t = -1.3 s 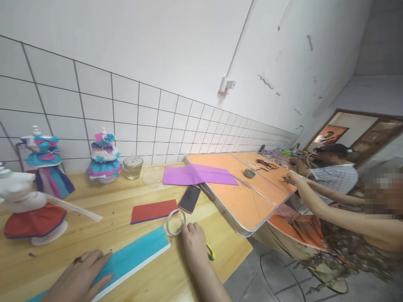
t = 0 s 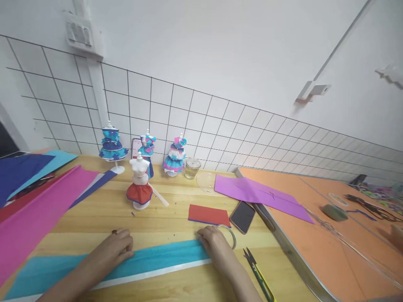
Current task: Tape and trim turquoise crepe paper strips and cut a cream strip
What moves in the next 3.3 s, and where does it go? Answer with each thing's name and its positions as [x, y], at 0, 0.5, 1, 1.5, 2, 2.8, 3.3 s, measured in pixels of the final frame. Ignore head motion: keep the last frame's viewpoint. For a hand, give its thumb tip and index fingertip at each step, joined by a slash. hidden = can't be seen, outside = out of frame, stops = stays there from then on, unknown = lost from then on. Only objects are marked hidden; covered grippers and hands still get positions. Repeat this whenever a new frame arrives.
white tape backing strip: [126, 279] [126, 279] [126, 279] [126, 279] [126, 279] [126, 279] [151, 275]
left hand: [135, 249]/[127, 255] [127, 248]/[133, 240] [106, 241]/[105, 251] [16, 258]/[29, 260] outside outside outside
right hand: [205, 237]/[197, 237] [200, 236]/[197, 239] [178, 246]/[172, 242] outside/[80, 298] outside outside outside

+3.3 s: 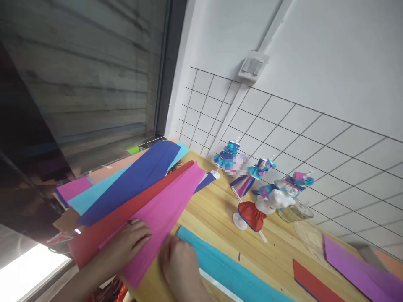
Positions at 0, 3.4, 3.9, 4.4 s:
turquoise crepe paper strip: [232, 273] hidden [242, 286] [236, 279]

